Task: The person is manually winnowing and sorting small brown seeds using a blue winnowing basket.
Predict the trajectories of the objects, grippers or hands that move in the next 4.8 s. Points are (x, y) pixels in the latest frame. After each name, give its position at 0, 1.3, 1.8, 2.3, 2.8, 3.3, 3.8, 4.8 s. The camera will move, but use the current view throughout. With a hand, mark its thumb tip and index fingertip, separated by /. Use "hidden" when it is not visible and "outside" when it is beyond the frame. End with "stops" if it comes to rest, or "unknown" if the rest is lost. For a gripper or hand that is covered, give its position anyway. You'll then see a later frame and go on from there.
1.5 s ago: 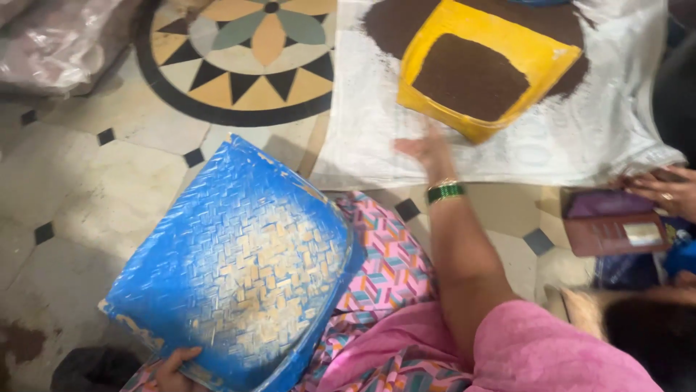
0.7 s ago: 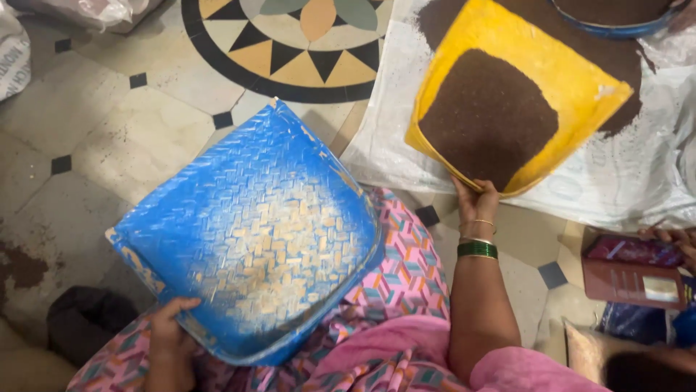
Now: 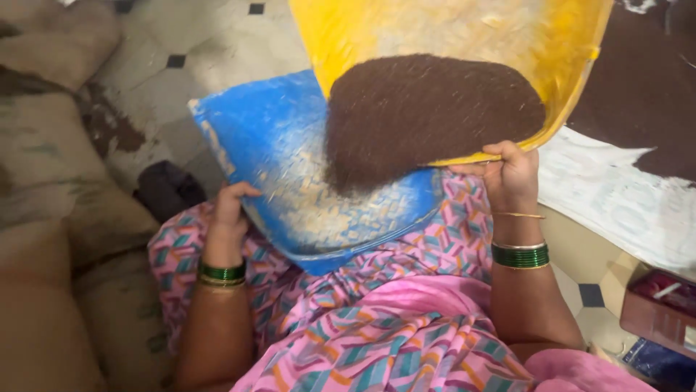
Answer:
blue winnowing basket: (310, 174) (316, 154) (297, 167) (330, 149) (328, 157) (330, 143) (277, 130) (323, 145)
yellow winnowing basket: (451, 60) (479, 89) (617, 96) (397, 110) stops
left hand: (254, 190)/(257, 172) (247, 204)/(243, 192) (235, 209)/(239, 185) (253, 192)/(255, 170) (219, 167)/(237, 158) (224, 130)/(234, 127) (150, 125)/(175, 120) (232, 154)/(242, 150)
right hand: (494, 146)/(497, 116) (528, 133)/(522, 109) (558, 162)/(552, 154) (498, 117)/(470, 125) (420, 131)/(417, 137) (455, 98)/(415, 107) (428, 183)/(427, 152) (328, 230)/(291, 211)

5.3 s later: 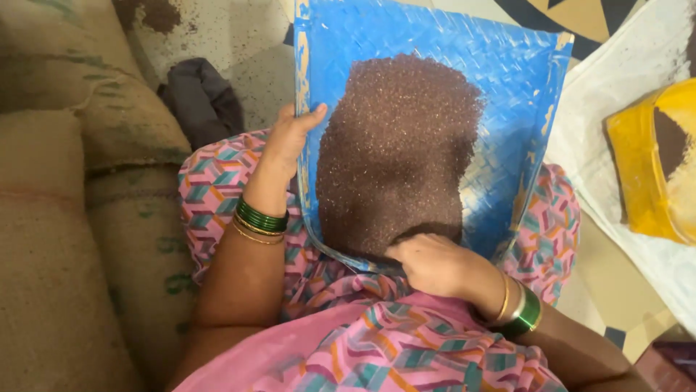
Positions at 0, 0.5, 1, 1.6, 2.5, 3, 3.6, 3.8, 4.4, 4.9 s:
left hand: (324, 109)/(328, 107) (323, 110)/(326, 106) (331, 113)/(328, 105) (332, 114)/(333, 110) (330, 115)/(326, 109) (330, 118)/(326, 111) (331, 121)/(327, 115) (330, 117)/(328, 111) (329, 117)/(326, 108) (338, 116)/(331, 109)
right hand: (413, 269)/(392, 257) (447, 207)/(431, 193) (445, 177)/(425, 143) (354, 190)/(331, 167) (380, 209)/(358, 189) (409, 256)/(389, 250) (435, 254)/(427, 256) (437, 197)/(429, 192) (359, 223)/(331, 210) (390, 244)/(379, 240)

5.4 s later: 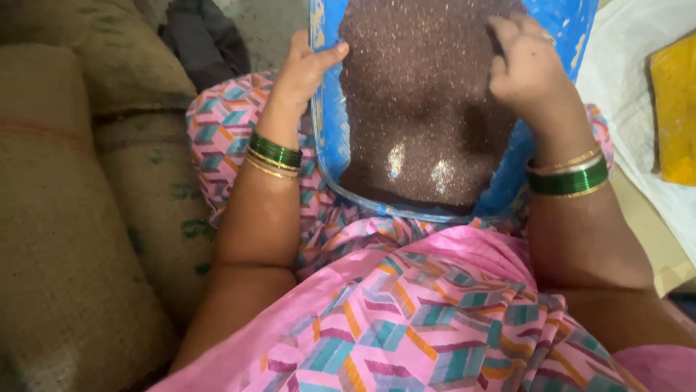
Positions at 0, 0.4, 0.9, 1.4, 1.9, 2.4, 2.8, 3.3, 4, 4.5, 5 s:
blue winnowing basket: (440, 71) (447, 85) (440, 76) (437, 73) (445, 77) (439, 66) (443, 66) (445, 66) (451, 67) (444, 78) (441, 69)
left hand: (345, 49)/(339, 42) (350, 48)/(345, 39) (347, 43)/(342, 33) (345, 39)/(340, 29) (352, 37)/(347, 29) (343, 36)/(337, 25) (347, 39)/(341, 27) (347, 33)/(340, 23) (330, 9)/(326, 20) (301, 5)/(326, 10) (302, 7)/(339, 37)
right hand: (500, 59)/(495, 19) (470, 198)/(433, 188) (472, 175)/(439, 132) (523, 38)/(514, 26) (536, 123)/(508, 122) (479, 82)/(453, 70) (516, 40)/(482, 25) (484, 112)/(465, 111) (427, 155)/(403, 146) (397, 11)/outside (384, 197)/(356, 188)

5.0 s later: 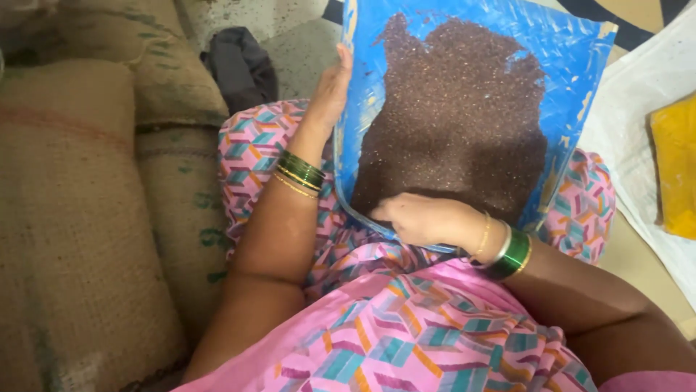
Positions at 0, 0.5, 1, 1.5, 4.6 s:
blue winnowing basket: (462, 111) (466, 113) (462, 114) (462, 114) (550, 95)
left hand: (341, 49)/(369, 76) (359, 53)/(358, 84) (365, 56)/(364, 73) (367, 59)/(366, 77) unknown
right hand: (401, 226)/(374, 215) (448, 228)/(431, 219) (495, 169)/(479, 146) (495, 165)/(476, 133) (589, 172)/(579, 155)

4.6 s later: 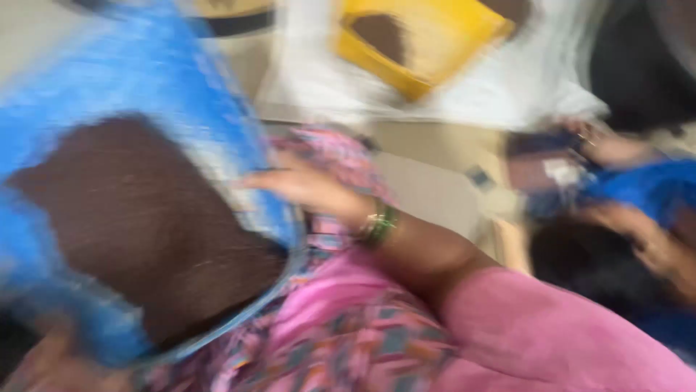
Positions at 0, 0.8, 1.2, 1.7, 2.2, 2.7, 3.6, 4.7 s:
blue winnowing basket: (136, 191) (129, 195) (67, 157) (32, 150) (109, 196) (125, 189) (57, 149) (105, 187)
right hand: (237, 188)/(228, 179) (219, 171)/(225, 169) (249, 171)/(240, 166) (206, 153)/(196, 149) (222, 167)/(215, 168) (224, 162)/(222, 159) (229, 161)/(219, 159) (227, 170)/(218, 172)

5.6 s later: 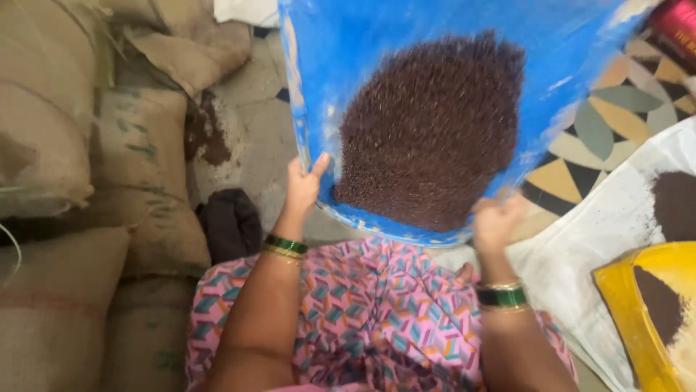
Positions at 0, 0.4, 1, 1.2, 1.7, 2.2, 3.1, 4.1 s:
blue winnowing basket: (440, 96) (433, 113) (434, 123) (447, 97) (428, 144) (418, 190) stops
left hand: (329, 154)/(329, 147) (343, 152)/(340, 150) (343, 151)/(330, 139) (339, 158)/(336, 147) (344, 167)/(345, 159) (341, 179)/(344, 171) (345, 183)/(345, 171) (346, 184)/(349, 176)
right hand: (490, 198)/(498, 195) (497, 184)/(496, 175) (493, 188)/(495, 182) (498, 198)/(499, 188) (493, 210)/(492, 201) (497, 249)/(496, 250) (419, 208)/(417, 201) (403, 202)/(401, 198)

